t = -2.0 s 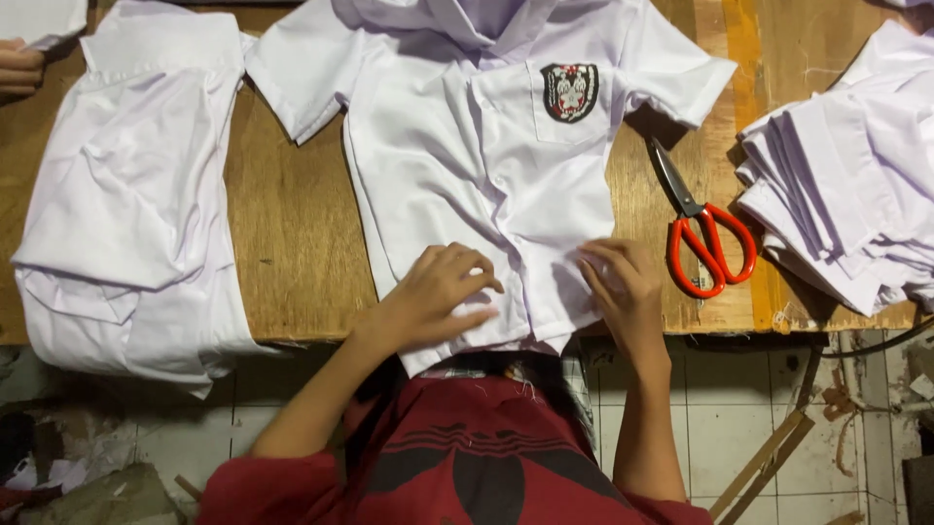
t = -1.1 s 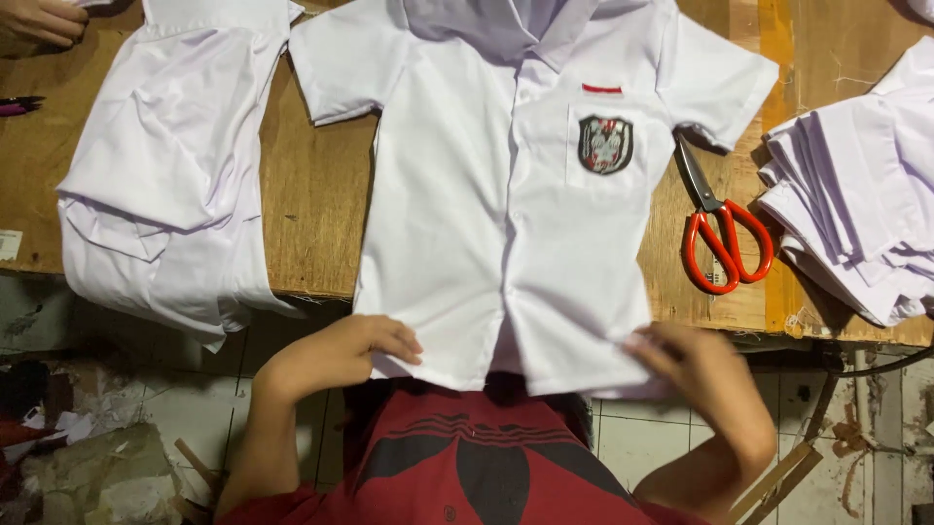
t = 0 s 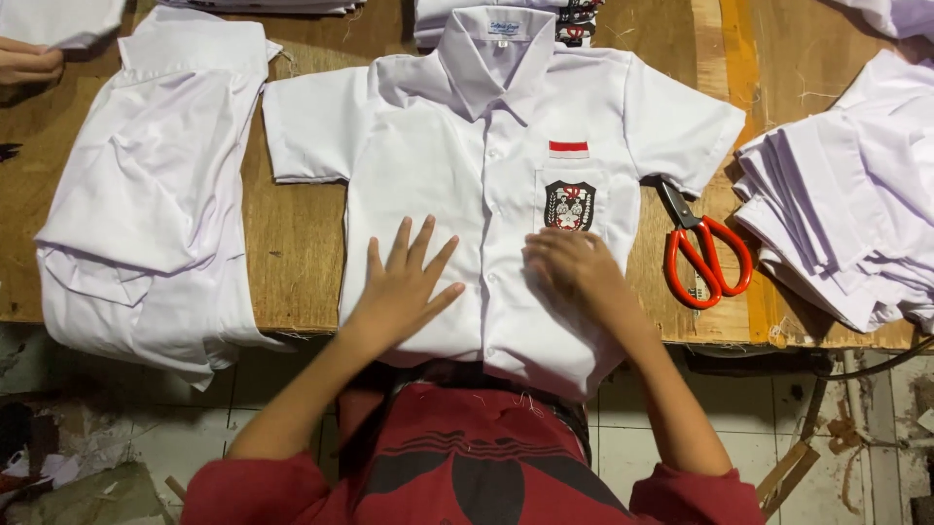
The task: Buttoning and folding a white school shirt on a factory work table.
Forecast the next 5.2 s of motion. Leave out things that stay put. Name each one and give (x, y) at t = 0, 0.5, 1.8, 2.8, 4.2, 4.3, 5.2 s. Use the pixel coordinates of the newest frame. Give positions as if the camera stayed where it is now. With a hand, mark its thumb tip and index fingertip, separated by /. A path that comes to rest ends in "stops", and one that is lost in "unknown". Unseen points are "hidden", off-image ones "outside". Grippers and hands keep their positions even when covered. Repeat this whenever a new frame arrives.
white short-sleeved school shirt with badge: (489, 216) (489, 220) (489, 194) (487, 190) (456, 174) (455, 177) (482, 188)
left hand: (463, 286)/(454, 241) (463, 185)/(453, 137) (335, 106)/(326, 72) (318, 114)/(317, 66) (221, 49)/(297, 63) (227, 52)/(297, 65) (314, 92)/(330, 81)
right hand: (535, 271)/(523, 252) (533, 185)/(538, 150) (394, 86)/(386, 87) (362, 29)/(377, 53) (320, 222)/(310, 217) (316, 185)/(306, 186) (357, 140)/(344, 105)

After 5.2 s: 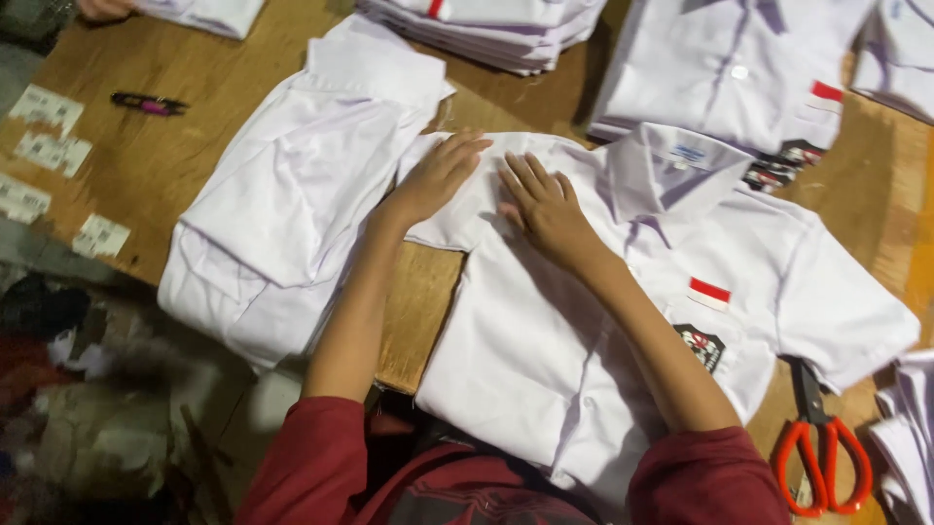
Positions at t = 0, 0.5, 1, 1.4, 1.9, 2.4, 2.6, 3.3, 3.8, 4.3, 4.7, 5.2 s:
white short-sleeved school shirt with badge: (610, 306) (618, 313) (611, 312) (615, 315) (610, 318) (654, 352) (598, 355) (557, 329) (577, 340) (565, 331) (795, 236) (646, 282)
left hand: (479, 157)/(494, 145) (533, 187)/(558, 153) (582, 252)/(600, 217) (667, 260)/(691, 248) (797, 244)/(795, 199) (710, 184)/(661, 172) (563, 194)/(536, 190) (448, 253)/(437, 247) (460, 266)/(479, 231) (540, 240)/(558, 233) (615, 88)/(608, 5) (482, 328)/(474, 286)
right hand: (501, 213)/(499, 173) (679, 279)/(685, 262) (730, 301)/(734, 273) (772, 370)/(767, 388) (719, 456)/(725, 484) (700, 486)/(756, 430) (708, 470)/(708, 432) (717, 455)/(713, 455) (730, 523)/(730, 514) (628, 431)/(629, 383) outside (748, 398)/(713, 369)

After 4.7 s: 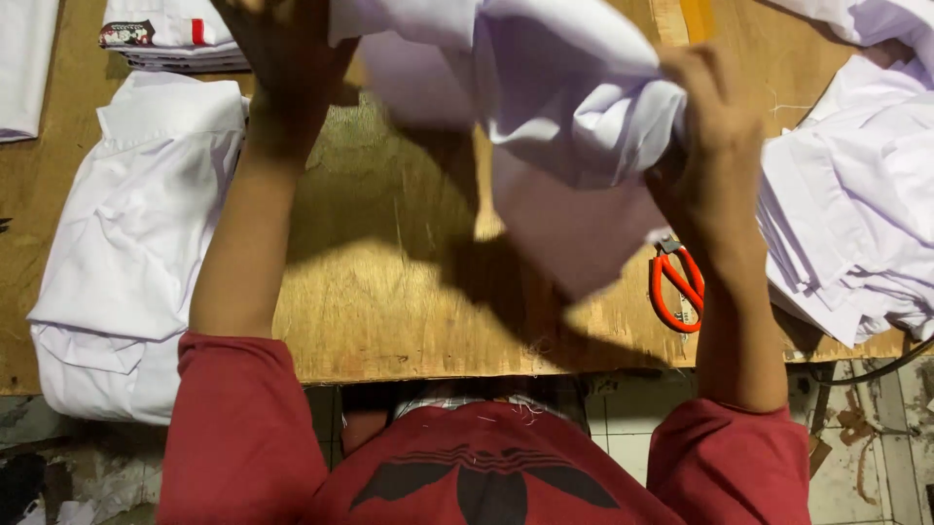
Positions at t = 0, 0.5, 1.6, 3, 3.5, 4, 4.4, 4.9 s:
white short-sleeved school shirt with badge: (533, 95) (477, 192) (467, 239) (470, 230) (475, 239) (472, 240) (478, 234) (481, 232)
left hand: (365, 37)/outside (366, 296)/(347, 264) (345, 283)/(357, 276) (292, 79)/(268, 59) (407, 148)/(417, 135) (435, 184)/(454, 163) stops
right hand: (642, 128)/(644, 69) (597, 250)/(548, 237) (593, 298)/(573, 279) (658, 131)/(659, 129) (614, 190)/(607, 182) (652, 122)/(679, 143) (704, 77)/(718, 75) (691, 82)/(694, 56)

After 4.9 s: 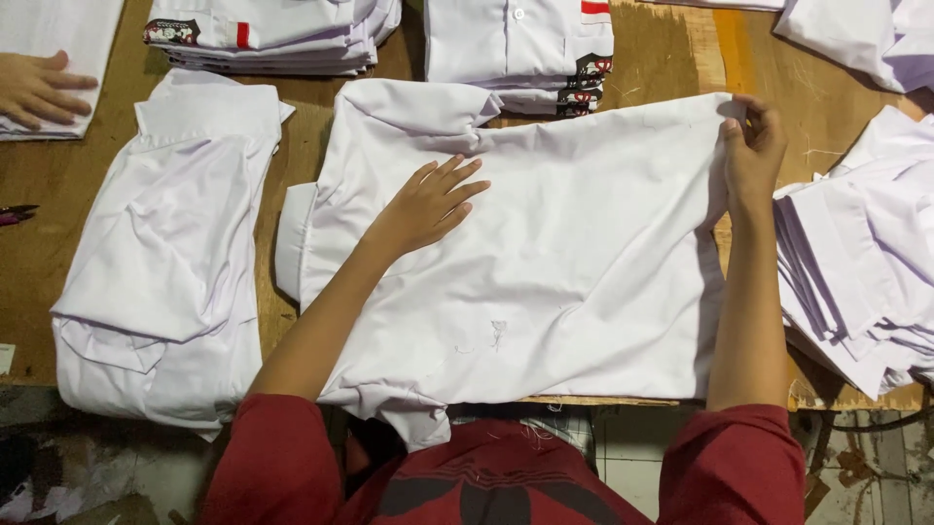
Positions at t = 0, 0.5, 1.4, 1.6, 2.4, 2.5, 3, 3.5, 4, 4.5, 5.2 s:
white short-sleeved school shirt with badge: (508, 255) (501, 257) (499, 262) (496, 268) (490, 264) (493, 262) (492, 263) (492, 265) (483, 264) stops
left hand: (466, 203)/(484, 184) (467, 205)/(484, 181) (519, 148)/(526, 133) (535, 140)/(523, 136) (537, 172)/(555, 145) (538, 170)/(556, 143) (543, 164)/(544, 148) (547, 167)/(556, 149) (588, 215)/(610, 184) stops
right hand: (730, 124)/(735, 99) (629, 157)/(623, 139) (589, 152)/(582, 124) (579, 163)/(583, 144) (655, 138)/(684, 136) (675, 133)/(699, 132) (718, 118)/(723, 119) (698, 135)/(717, 116) (655, 147)/(665, 131) (705, 101)/(700, 96) (677, 128)/(678, 126)

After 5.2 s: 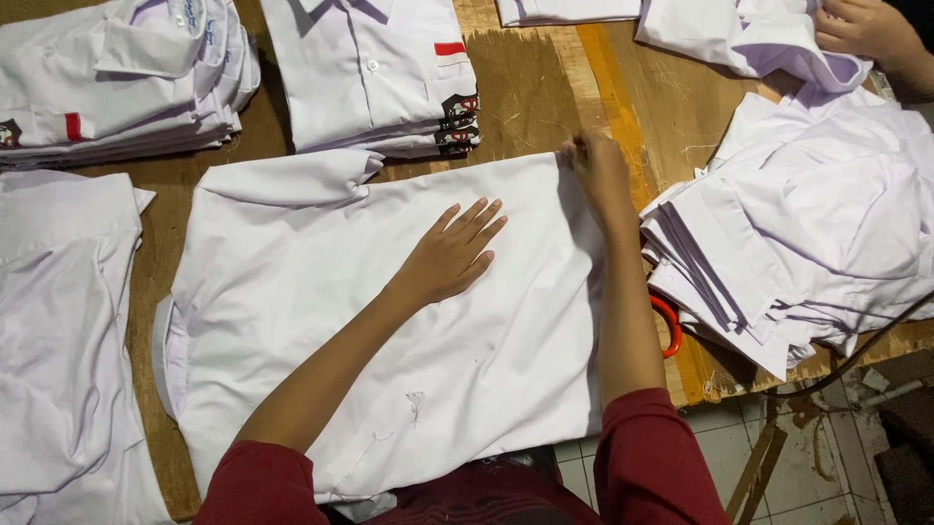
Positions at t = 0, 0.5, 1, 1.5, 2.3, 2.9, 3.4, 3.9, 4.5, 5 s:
white short-sleeved school shirt with badge: (397, 321) (411, 324) (420, 323) (419, 320) (397, 317) (397, 312) (382, 322) (368, 329) stops
left hand: (491, 253)/(508, 220) (425, 223)/(439, 203) (336, 272)/(342, 235) (182, 252)/(186, 257) (184, 251)/(178, 277) (203, 245)/(192, 263) (219, 277)/(182, 286) stops
right hand: (564, 152)/(566, 149) (464, 202)/(445, 186) (498, 254)/(496, 220) (360, 308)/(339, 294) (306, 295)/(280, 280) (308, 371)/(299, 358) (274, 368)/(272, 364) (240, 412)/(194, 402) (230, 431)/(220, 419) (272, 420)/(278, 421)

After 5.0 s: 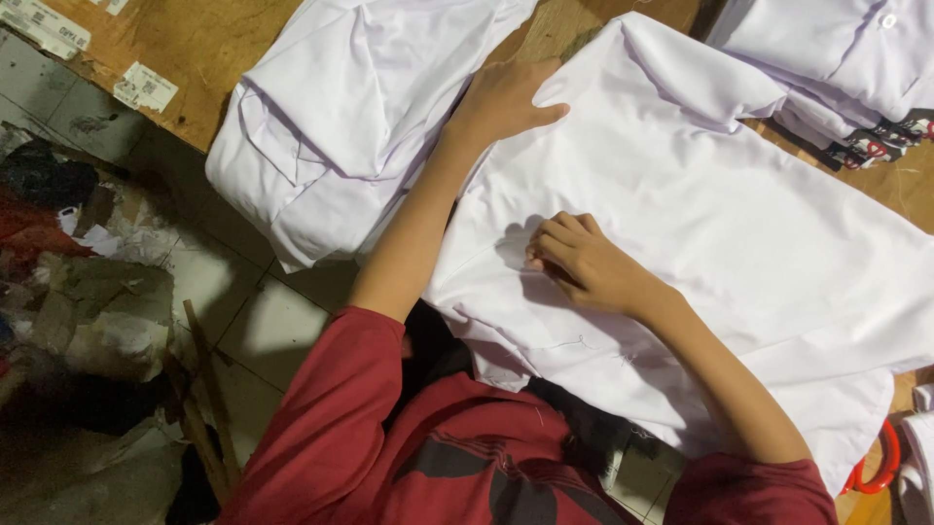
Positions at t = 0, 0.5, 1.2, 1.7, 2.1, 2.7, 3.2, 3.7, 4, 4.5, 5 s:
white short-sleeved school shirt with badge: (679, 255) (679, 260) (676, 257) (676, 257) (673, 258) (676, 256) (677, 257) (695, 283) (703, 292) (695, 298) (692, 293)
left hand: (565, 107)/(534, 92) (564, 107)/(533, 93) (565, 106)/(534, 92) (564, 106)/(533, 91) (563, 108)/(533, 91) (564, 107)/(533, 92) (568, 107)/(547, 85) (625, 169)/(638, 162) (675, 307)/(701, 288) (668, 275)/(709, 274) (671, 270)/(708, 271)
right hand: (537, 262)/(538, 266) (501, 252)/(513, 245) (513, 256)/(523, 240) (517, 210)/(514, 198) (494, 220)/(491, 212) (535, 266)/(533, 258) (608, 291)/(611, 287) (707, 416)/(715, 420) (661, 390)/(665, 363) (641, 394)/(635, 382) (562, 347)/(569, 347)

